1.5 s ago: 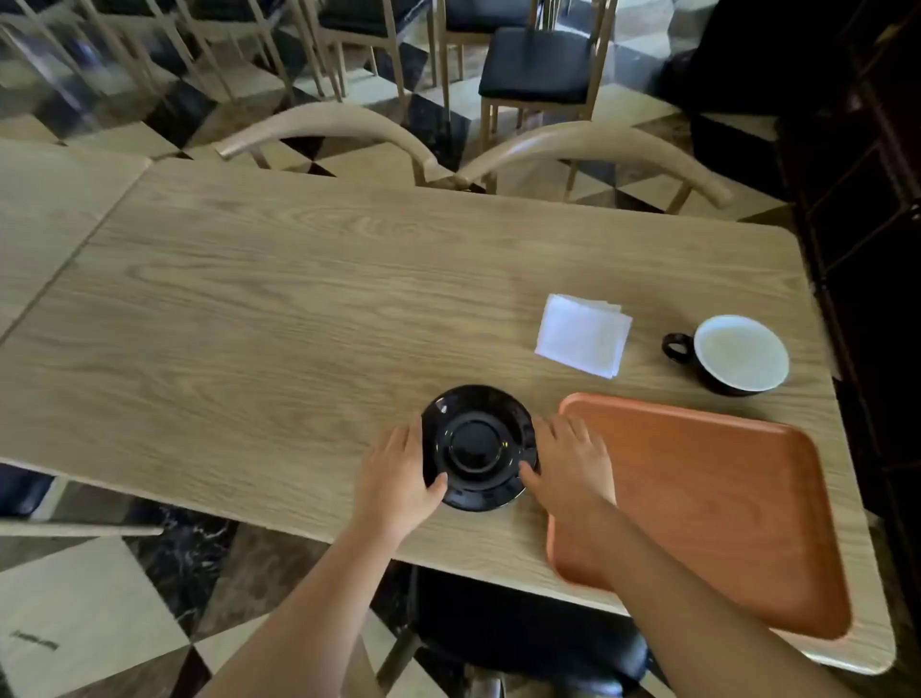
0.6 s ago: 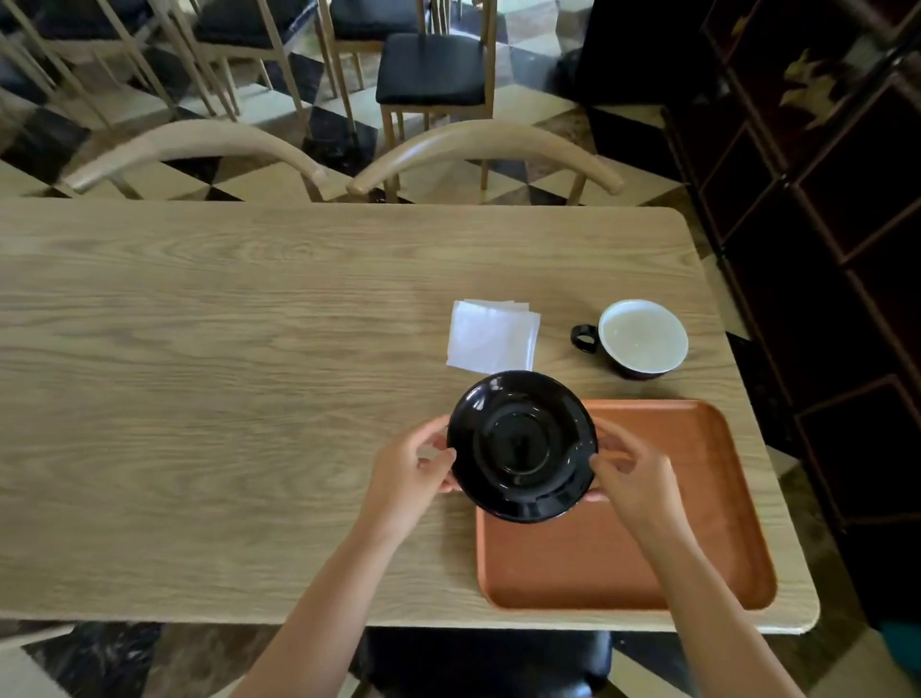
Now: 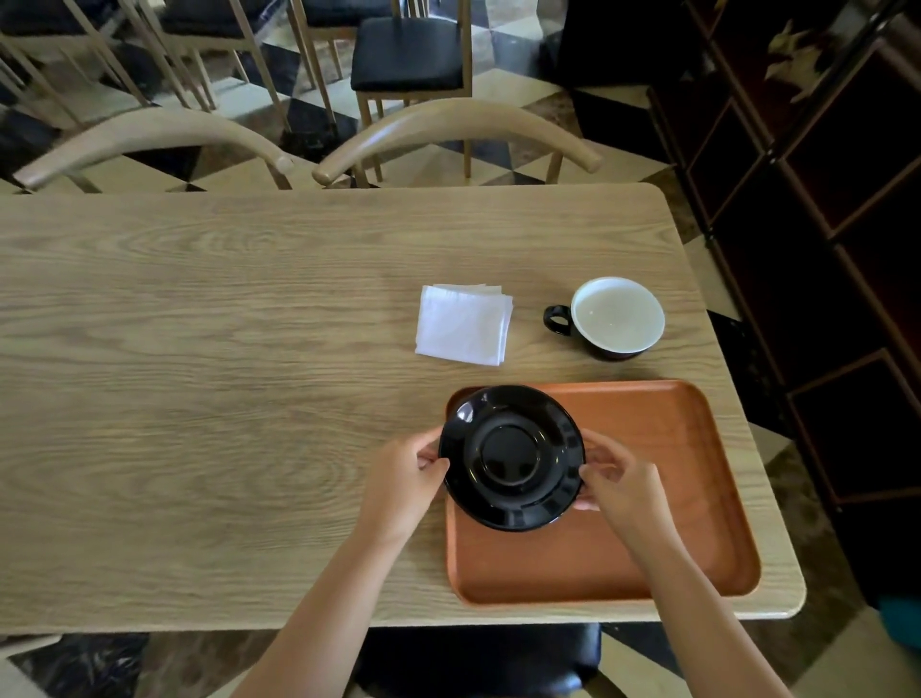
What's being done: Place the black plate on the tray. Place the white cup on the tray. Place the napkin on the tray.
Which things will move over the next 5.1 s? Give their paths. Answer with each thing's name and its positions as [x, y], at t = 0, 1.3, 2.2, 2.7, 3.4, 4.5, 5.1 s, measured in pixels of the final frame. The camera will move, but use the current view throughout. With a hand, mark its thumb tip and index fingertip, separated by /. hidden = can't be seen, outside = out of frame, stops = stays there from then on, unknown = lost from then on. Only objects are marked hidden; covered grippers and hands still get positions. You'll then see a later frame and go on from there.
black cup with white interior: [617, 318] [614, 315] [682, 413] [682, 419] [690, 415] stops
folded white napkin: [463, 324] [463, 324] [463, 324] [463, 324] [469, 324] [480, 320] [667, 492]
left hand: [446, 460]/[454, 421] [591, 348]/[582, 307] [661, 463]/[648, 425] [665, 465]/[646, 425] [451, 327]/[441, 283] [464, 313]/[478, 299] [600, 495]/[614, 490]
right hand: [581, 469]/[571, 430] [635, 363]/[637, 331] [718, 472]/[724, 443] [721, 477]/[726, 446] [497, 335]/[489, 291] [504, 320]/[499, 307] [719, 494]/[732, 492]

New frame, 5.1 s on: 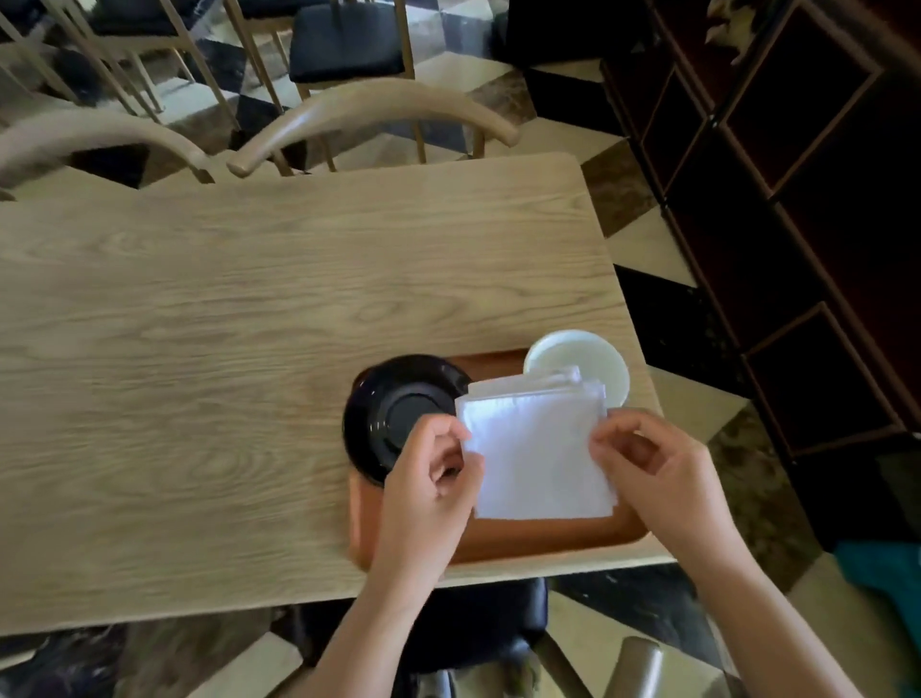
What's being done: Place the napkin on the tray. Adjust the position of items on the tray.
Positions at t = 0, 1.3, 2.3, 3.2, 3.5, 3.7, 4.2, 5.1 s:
black saucer plate: [407, 417] [407, 417] [417, 430] [411, 452] stops
black cup with white interior: [577, 367] [577, 367] [577, 367] [577, 367] [577, 379] [575, 377] [548, 381] [547, 381]
folded white napkin: [535, 448] [572, 486] stops
left hand: [474, 456]/[474, 448] [571, 573]/[563, 505] [386, 520]/[381, 477] [460, 469]/[446, 412] [558, 403]/[524, 346] [556, 397]/[539, 356] [507, 392]/[511, 355] [583, 526]/[590, 476]
right hand: [588, 445]/[591, 441] [620, 517]/[605, 480] [497, 488]/[477, 462] [525, 442]/[515, 411] [617, 390]/[624, 335] [617, 387]/[606, 344] [592, 385]/[580, 343] [612, 527]/[599, 471]

